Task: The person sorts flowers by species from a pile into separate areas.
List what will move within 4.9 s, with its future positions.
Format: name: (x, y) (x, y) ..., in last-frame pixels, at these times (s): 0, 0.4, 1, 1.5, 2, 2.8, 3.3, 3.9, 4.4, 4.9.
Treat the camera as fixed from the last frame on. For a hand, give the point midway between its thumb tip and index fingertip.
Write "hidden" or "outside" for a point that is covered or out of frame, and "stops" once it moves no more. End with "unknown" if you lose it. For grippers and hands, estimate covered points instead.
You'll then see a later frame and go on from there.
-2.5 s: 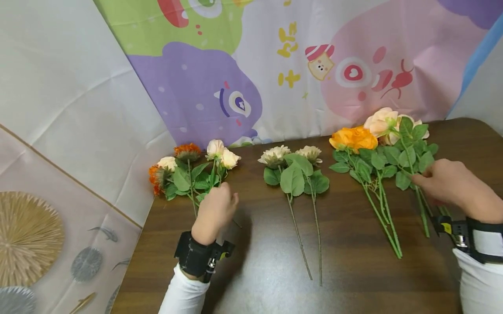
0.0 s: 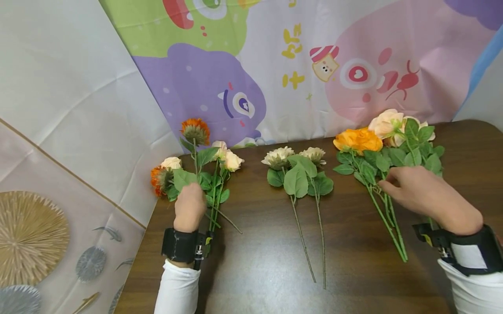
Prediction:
orange sunflower: (196, 167) (212, 153) (268, 158) (288, 162) (297, 167) (281, 171) (264, 180) (257, 187) (260, 192) (259, 194)
left hand: (200, 195) (216, 181) (268, 195) (291, 210) (292, 210) (286, 208) (264, 208) (255, 216) (259, 219) (217, 202)
right hand: (375, 186) (368, 187) (318, 202) (290, 226) (293, 227) (292, 227) (285, 231) (286, 238) (285, 244) (286, 246)

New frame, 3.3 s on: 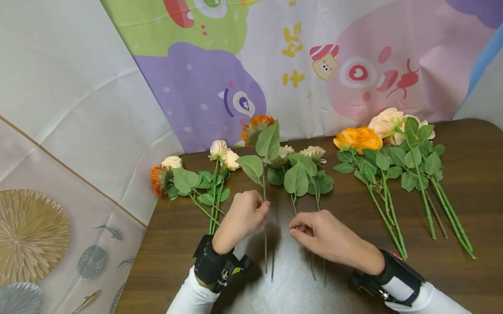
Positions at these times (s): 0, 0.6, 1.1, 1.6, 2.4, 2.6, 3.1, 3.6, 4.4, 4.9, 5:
orange sunflower: (264, 179) (258, 185) (260, 190) stops
peach rose: (220, 189) (220, 189) (220, 189) (220, 189) (221, 184) (220, 183) (216, 180) (210, 176) (212, 181) (218, 189) (218, 189)
left hand: (264, 206) (255, 214) (259, 217) (218, 200) (215, 204) (214, 204) (210, 199) (213, 198) (210, 200) (201, 205) (202, 206)
right hand: (285, 229) (286, 237) (285, 242) (286, 244) (287, 245) stops

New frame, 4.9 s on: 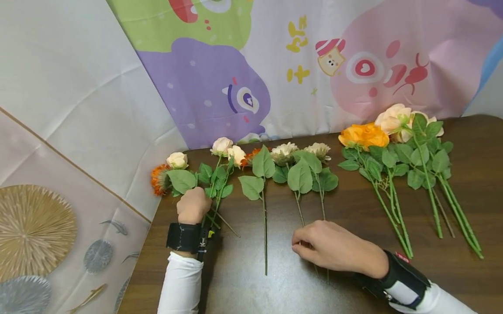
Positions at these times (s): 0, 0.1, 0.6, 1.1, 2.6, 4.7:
orange sunflower: (185, 185) (184, 185) (179, 176) (179, 164) (284, 162) (270, 181)
left hand: (205, 201) (205, 203) (197, 195) (197, 186) (285, 200) (293, 219)
right hand: (289, 245) (288, 246) (288, 246) (288, 247) (286, 226) (274, 240)

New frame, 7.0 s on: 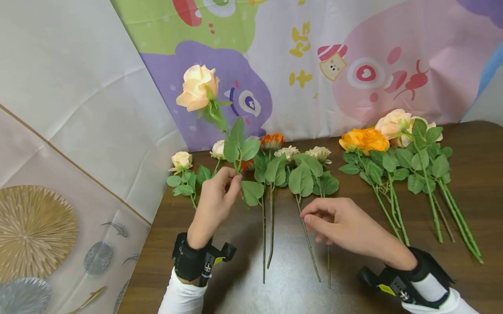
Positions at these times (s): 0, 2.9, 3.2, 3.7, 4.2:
peach rose: (233, 157) (410, 171) stops
pale pink rose: (216, 167) (216, 167) (216, 167) (215, 183) (220, 177)
left hand: (240, 179) (220, 185) (205, 198) (205, 201) (210, 196)
right hand: (297, 215) (407, 198) (403, 192) (392, 191) (388, 193)

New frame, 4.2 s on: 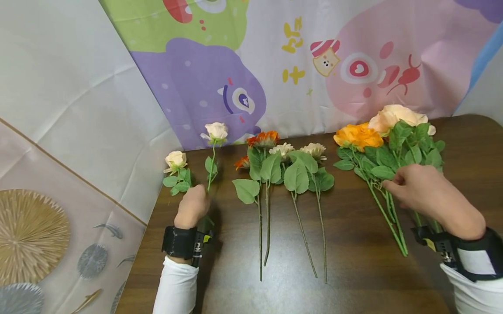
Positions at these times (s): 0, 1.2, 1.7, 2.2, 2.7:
pale pink rose: (211, 177) (211, 149) (224, 147) (292, 188) (303, 185)
left hand: (206, 195) (213, 171) (230, 175) (292, 211) (302, 213)
right hand: (381, 188) (353, 192) (331, 196) (295, 216) (312, 220)

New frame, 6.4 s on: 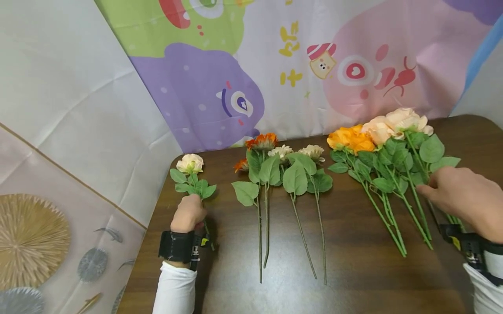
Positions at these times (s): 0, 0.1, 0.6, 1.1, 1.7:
cream peach rose: (195, 190) (195, 189) (190, 175) (212, 153) hidden
left hand: (203, 209) (200, 209) (193, 197) (225, 190) unknown
right hand: (415, 195) (413, 195) (400, 193) (374, 189) unknown

